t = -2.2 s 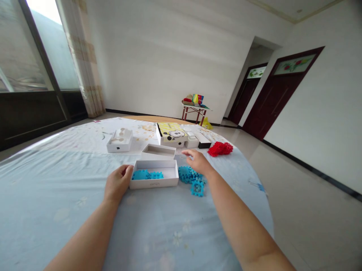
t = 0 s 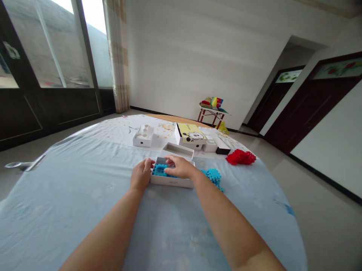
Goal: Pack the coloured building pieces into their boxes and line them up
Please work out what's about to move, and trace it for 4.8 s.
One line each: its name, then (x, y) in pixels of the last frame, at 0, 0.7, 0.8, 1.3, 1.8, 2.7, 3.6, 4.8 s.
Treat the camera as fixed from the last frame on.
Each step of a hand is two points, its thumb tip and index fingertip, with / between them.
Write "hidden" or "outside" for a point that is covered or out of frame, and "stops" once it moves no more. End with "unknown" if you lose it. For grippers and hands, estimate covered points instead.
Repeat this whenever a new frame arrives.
blue solid square pieces: hidden hidden (213, 175) (214, 174) (215, 174) (188, 166) (174, 171) (174, 171)
right hand: (165, 172)/(163, 158) (203, 163)/(200, 156) (214, 165)/(210, 159) (220, 182)/(209, 166) (215, 183)/(210, 165) (185, 176)/(183, 156) (193, 166)/(189, 159) (198, 161)/(195, 158)

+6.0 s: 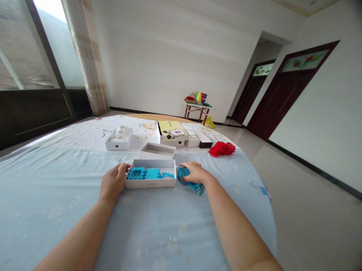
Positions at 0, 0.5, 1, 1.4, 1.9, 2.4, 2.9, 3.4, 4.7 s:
blue solid square pieces: (183, 173) (186, 164) (167, 168) (168, 173) (168, 173) (168, 173) (168, 173) (168, 173) hidden
blue open frame pieces: hidden hidden hidden hidden (183, 176) (186, 166) (183, 172) (184, 159) (168, 173)
right hand: (182, 181)/(180, 166) (182, 169)/(183, 156) (165, 176)/(162, 161) (170, 167)/(169, 159) (181, 184)/(180, 171) (181, 170)/(183, 164) (178, 175)/(183, 167) (181, 166)/(182, 154) (185, 160)/(180, 161)

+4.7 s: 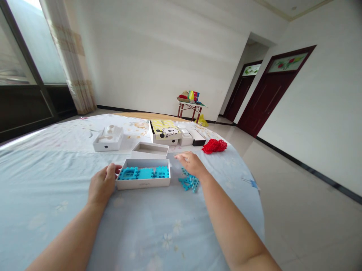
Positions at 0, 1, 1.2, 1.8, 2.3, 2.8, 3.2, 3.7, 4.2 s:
blue square frame pieces: hidden (191, 170) (190, 170) (191, 168) (188, 168) (186, 166) (181, 157) (161, 169) (163, 171)
right hand: (178, 158)/(174, 160) (196, 176)/(186, 164) (195, 176)/(186, 164) (192, 173)/(187, 163) (190, 175)/(183, 163) (184, 173)/(184, 161) (177, 165)/(179, 151) (161, 177)/(157, 161) (161, 176)/(157, 167)

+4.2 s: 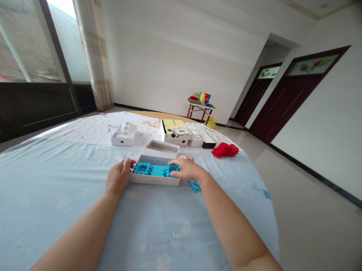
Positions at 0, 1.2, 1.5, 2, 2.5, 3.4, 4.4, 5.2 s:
blue triangular piece: hidden (202, 186) (194, 177) (173, 155) (164, 166) hidden hidden hidden
blue triangular piece: hidden hidden hidden hidden (194, 183) (193, 171) hidden hidden
blue triangular piece: hidden hidden (199, 185) (199, 185) (199, 185) (199, 185) (199, 183) (191, 174)
right hand: (171, 175)/(168, 165) (206, 191)/(202, 183) (199, 178)/(200, 174) (176, 157)/(179, 153) (190, 177)/(190, 173) (195, 167)/(195, 164) (197, 178)/(193, 173) (192, 181)/(191, 171)

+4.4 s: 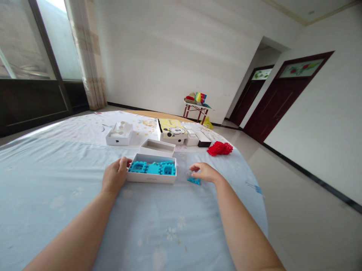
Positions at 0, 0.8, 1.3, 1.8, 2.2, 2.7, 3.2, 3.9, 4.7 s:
white box lid: (158, 148) (158, 148) (158, 148) (158, 148) (158, 148) (158, 148) (158, 148) (173, 150) (179, 153)
blue triangular piece: (195, 181) (187, 172) (186, 171) (186, 171) (188, 166) (153, 154) (145, 161) hidden hidden
left hand: (126, 159)/(132, 163) (126, 160)/(133, 162) (126, 159)/(133, 163) (125, 159)/(133, 163) (125, 159)/(132, 163) (124, 158)/(132, 163) (126, 159)/(134, 162) (147, 164)/(153, 159) (144, 154)/(148, 152)
right hand: (193, 175)/(189, 171) (188, 179)/(187, 169) (188, 176)/(188, 172) (188, 176)/(188, 171) (188, 171)/(189, 166) (158, 151)/(154, 151) (168, 154)/(167, 152) (184, 154)/(182, 155) (193, 156)/(191, 156)

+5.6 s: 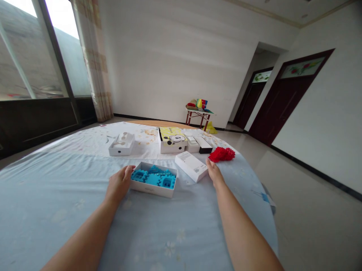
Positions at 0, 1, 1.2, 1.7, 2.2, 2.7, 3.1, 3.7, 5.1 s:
white rectangular box base: (154, 181) (154, 181) (154, 181) (154, 181) (159, 192) (158, 193) (155, 191) (145, 157) (144, 152)
white box lid: (191, 166) (161, 172) (161, 172) (161, 175) (161, 175) (160, 176) (159, 174) (147, 148) (144, 143)
small white box with moulded insert: (122, 145) (122, 145) (122, 145) (122, 145) (122, 145) (122, 145) (122, 145) (122, 145) (120, 165)
left hand: (132, 168)/(136, 168) (132, 168)/(140, 171) (133, 168)/(140, 172) (137, 169)/(143, 165) (137, 169)/(145, 166) (128, 167)/(138, 169) (124, 167)/(136, 169) (111, 172)/(125, 168) (83, 173)/(101, 165)
right hand: (205, 162)/(204, 162) (177, 184)/(177, 163) (176, 185)/(175, 164) (177, 189)/(175, 166) (176, 190)/(176, 165) (182, 200)/(182, 162) (177, 194)/(180, 162) (147, 161)/(165, 146) (128, 173)/(135, 167)

